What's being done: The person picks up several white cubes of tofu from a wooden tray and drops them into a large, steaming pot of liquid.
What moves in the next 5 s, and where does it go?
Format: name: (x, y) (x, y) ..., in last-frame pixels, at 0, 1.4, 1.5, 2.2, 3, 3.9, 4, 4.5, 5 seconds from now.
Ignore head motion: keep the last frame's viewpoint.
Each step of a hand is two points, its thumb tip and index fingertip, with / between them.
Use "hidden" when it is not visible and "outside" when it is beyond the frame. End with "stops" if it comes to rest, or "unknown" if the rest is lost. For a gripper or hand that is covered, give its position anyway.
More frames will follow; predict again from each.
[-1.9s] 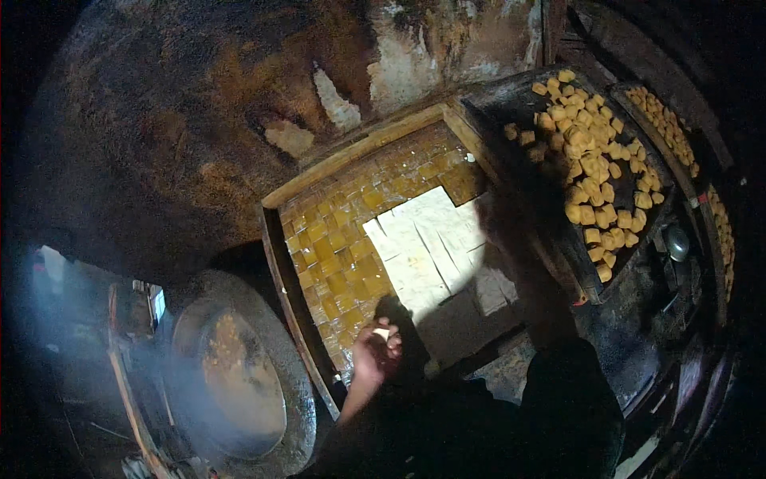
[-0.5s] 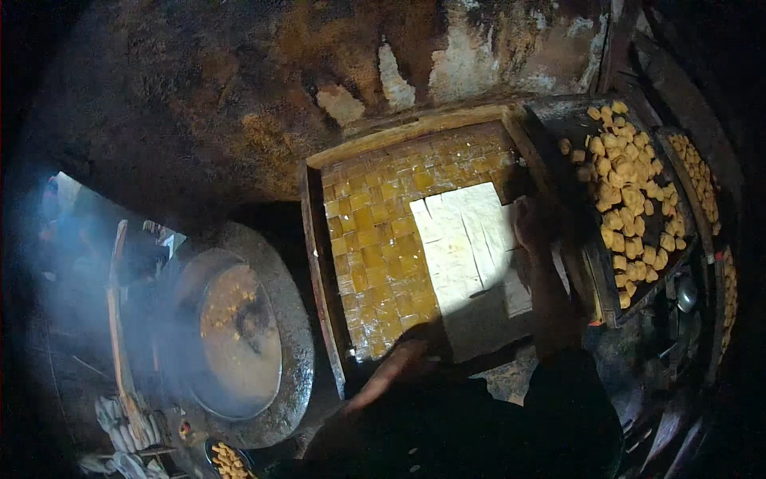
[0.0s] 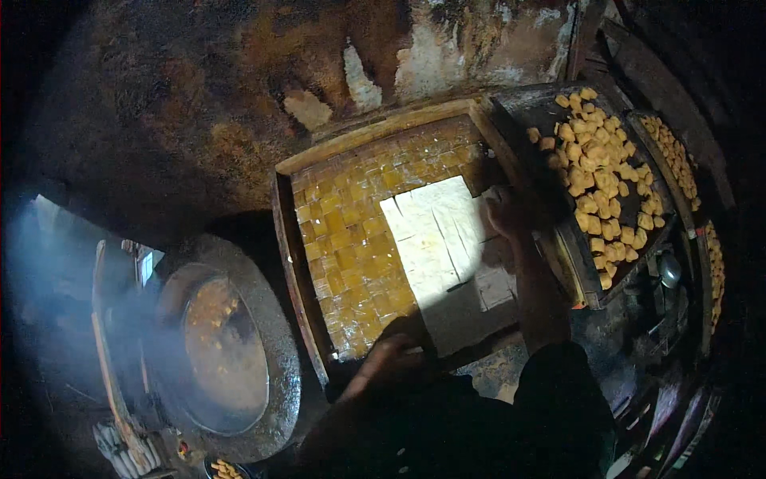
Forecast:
handful of white tofu cubes: hidden (384, 290) (386, 291) (400, 305) (412, 308) (341, 336) (344, 333) (360, 320) (367, 322)
left hand: (423, 354)/(419, 347) (367, 288)/(381, 273) (358, 301)/(367, 286) (372, 287)/(401, 274) (386, 287)/(411, 277) (314, 321)/(328, 310) (317, 318)/(332, 306) (333, 306)/(353, 292) (339, 308)/(359, 295)
right hand: (489, 200)/(497, 189) (386, 302)/(377, 282) (379, 315)/(367, 299) (470, 206)/(478, 194) (420, 262)/(415, 250) (405, 314)/(393, 292) (410, 308)/(396, 287) (378, 311)/(381, 289) (516, 229)/(528, 212)

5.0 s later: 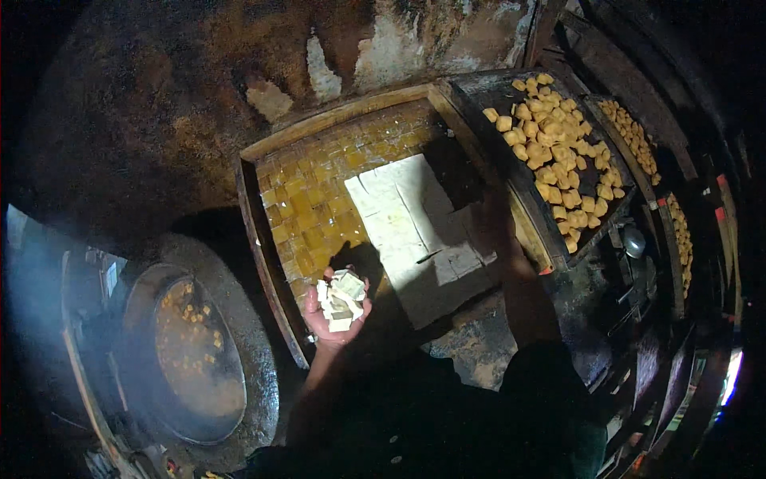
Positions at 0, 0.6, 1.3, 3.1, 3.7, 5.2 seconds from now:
handful of white tofu cubes: (341, 299) (351, 309) (352, 316) (366, 310) (260, 353) hidden
left hand: (312, 287)/(331, 273) (320, 294)/(341, 280) (322, 299)/(344, 284) (336, 289)/(360, 273) (237, 348)/(241, 328) (303, 296)/(305, 270)
right hand: (479, 204)/(489, 189) (489, 204)/(493, 191) (478, 207)/(484, 199) (469, 230)/(469, 214) (475, 197)/(486, 191) (342, 285)/(330, 251)

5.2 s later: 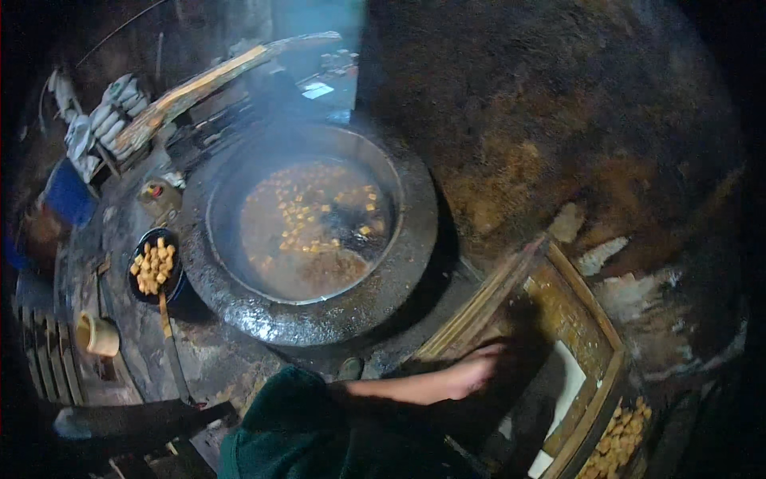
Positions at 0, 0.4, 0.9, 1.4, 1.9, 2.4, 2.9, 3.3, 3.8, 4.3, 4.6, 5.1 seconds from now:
handful of white tofu cubes: hidden (463, 323) (426, 313) (350, 295) (328, 285) hidden hidden hidden hidden hidden hidden hidden
left hand: (506, 364)/(518, 353) (446, 299)/(465, 304) (426, 290)/(443, 294) (343, 276)/(358, 279) (355, 301)/(343, 288) (452, 377)/(463, 351) (456, 381)/(466, 356) (460, 381)/(472, 353) (463, 380)/(475, 347) stops
right hand: (529, 388)/(548, 368) (460, 315)/(490, 298) (420, 313)/(436, 295) (417, 365)/(422, 345) (455, 391)/(462, 378) (534, 456)/(546, 460) (528, 455)/(541, 456) (543, 447)/(544, 452) (546, 446)/(550, 453) (544, 444)/(549, 446) (538, 444)/(548, 445) (539, 440)/(545, 446)

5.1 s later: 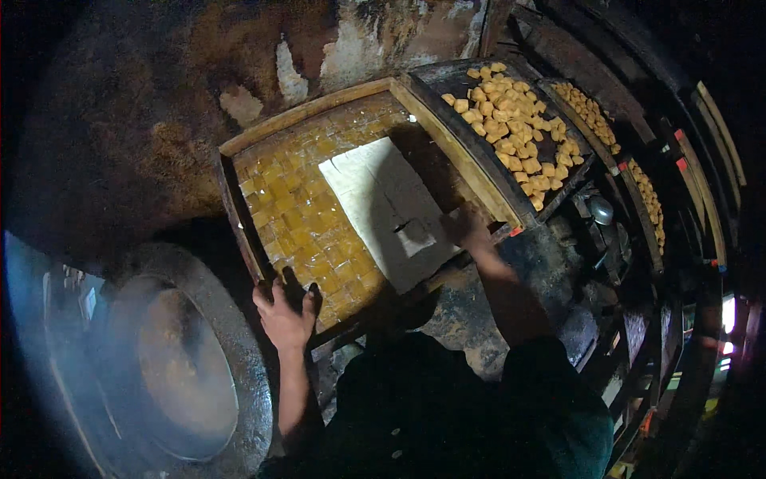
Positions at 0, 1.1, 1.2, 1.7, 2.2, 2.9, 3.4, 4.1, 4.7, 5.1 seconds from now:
handful of white tofu cubes: hidden (349, 290) (338, 296) (353, 296) (349, 300) (357, 287) (368, 289) (371, 273) (374, 271) (376, 264)
left hand: (309, 297)/(279, 279) (326, 272)/(341, 271) (323, 276)/(336, 275) (337, 274)/(354, 275) (333, 278)/(351, 278) (340, 266)/(367, 267) (357, 267)/(375, 271) (357, 261)/(377, 258) (347, 254)/(377, 235) (336, 258)/(367, 231)
right hand: (449, 214)/(463, 206) (378, 246)/(387, 222) (420, 227)/(438, 196) (441, 223)/(448, 200) (434, 217)/(430, 213) (424, 218)/(428, 205) (440, 225)/(448, 217) (386, 276)/(378, 262) (424, 256)/(426, 251) (411, 258)/(404, 230)

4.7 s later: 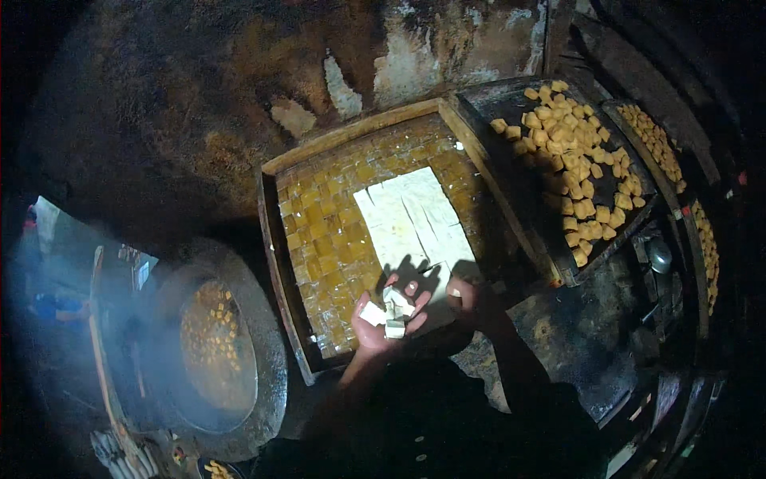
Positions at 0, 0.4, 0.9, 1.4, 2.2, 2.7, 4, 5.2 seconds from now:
handful of white tofu cubes: (390, 311) (391, 306) (389, 310) (325, 320) (255, 363) hidden hidden hidden
left hand: (366, 290)/(399, 275) (356, 292)/(389, 270) (361, 291)/(393, 272) (302, 307)/(323, 283) (248, 357)/(253, 357) (297, 329)/(278, 310) (323, 311)/(290, 282) (328, 303)/(296, 274)
right hand: (451, 299)/(455, 293) (427, 306)/(424, 276) (496, 291)/(499, 268) (349, 327)/(339, 315) (441, 261)/(444, 237) (412, 224)/(420, 197) (414, 161)/(422, 156) (424, 173)/(438, 160)

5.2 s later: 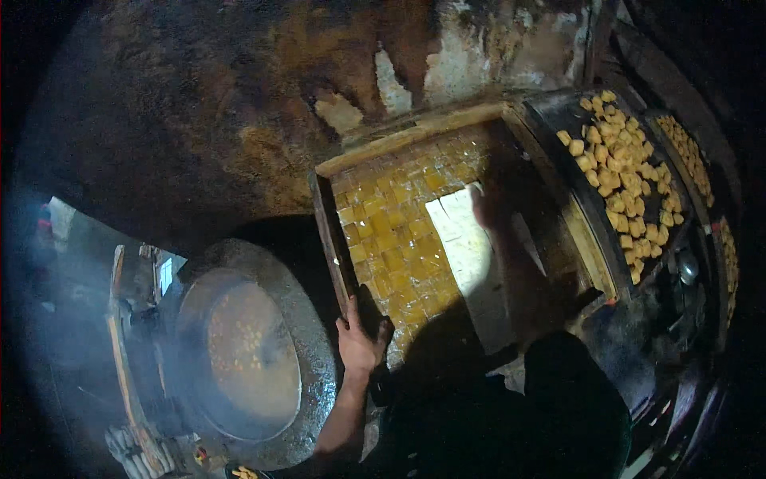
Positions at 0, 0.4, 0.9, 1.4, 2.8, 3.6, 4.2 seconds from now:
handful of white tofu cubes: (474, 190) (449, 196) (451, 192) (416, 273) (426, 315) (428, 326) (415, 320)
left hand: (392, 323)/(357, 294) (382, 330)/(347, 301) (381, 328)/(346, 302) (393, 267)/(412, 252) (395, 297)/(425, 286) (398, 310)/(425, 299) (384, 310)/(412, 287)
right hand: (484, 184)/(497, 170) (449, 197)/(462, 185) (449, 194)/(459, 186) (415, 282)/(406, 258) (425, 287)/(414, 271) (429, 220)/(425, 206) (423, 293)/(412, 287)

